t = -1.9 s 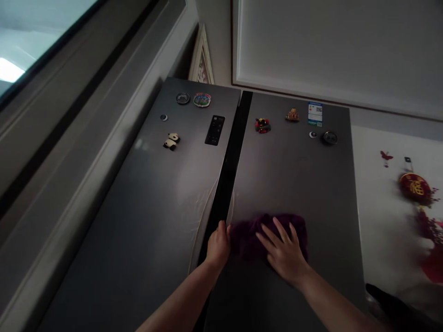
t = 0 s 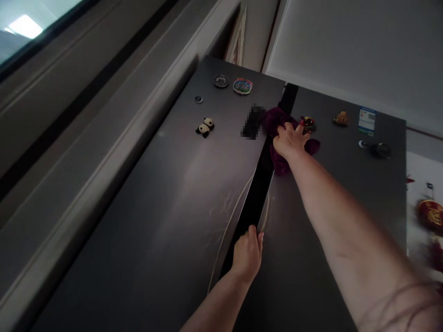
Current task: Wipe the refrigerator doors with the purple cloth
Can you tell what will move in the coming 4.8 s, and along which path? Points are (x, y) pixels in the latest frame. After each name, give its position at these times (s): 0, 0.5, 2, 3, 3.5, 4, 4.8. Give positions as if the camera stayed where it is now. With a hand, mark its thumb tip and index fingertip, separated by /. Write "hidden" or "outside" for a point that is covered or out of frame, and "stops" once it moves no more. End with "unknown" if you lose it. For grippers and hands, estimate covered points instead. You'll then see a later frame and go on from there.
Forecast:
purple cloth: (285, 136) (285, 152) (359, 189) (342, 192) (406, 249) (317, 214) (355, 235)
left hand: (258, 233)/(256, 235) (254, 231)/(251, 230) (254, 230)/(244, 223) stops
right hand: (277, 135)/(275, 130) (278, 152)/(275, 140) (345, 182)/(348, 170) (336, 191)/(329, 178) (395, 239)/(397, 225) (306, 218)/(297, 197) (346, 237)/(340, 220)

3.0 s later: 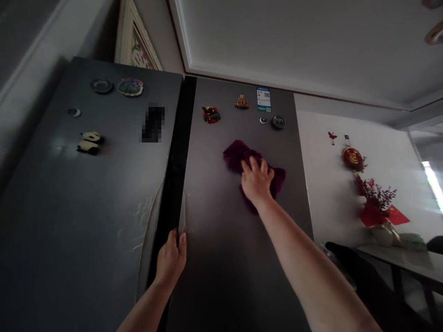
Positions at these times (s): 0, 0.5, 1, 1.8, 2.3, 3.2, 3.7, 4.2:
purple cloth: (252, 172) (305, 201) (233, 199) (268, 204) (298, 239) (201, 238) (283, 250) (300, 285)
right hand: (246, 173)/(242, 162) (296, 196)/(300, 183) (223, 206)/(215, 189) (261, 209)/(257, 196) (291, 240)/(292, 227) (185, 264)/(182, 238) (274, 256)/(274, 241) (289, 287)/(293, 271)

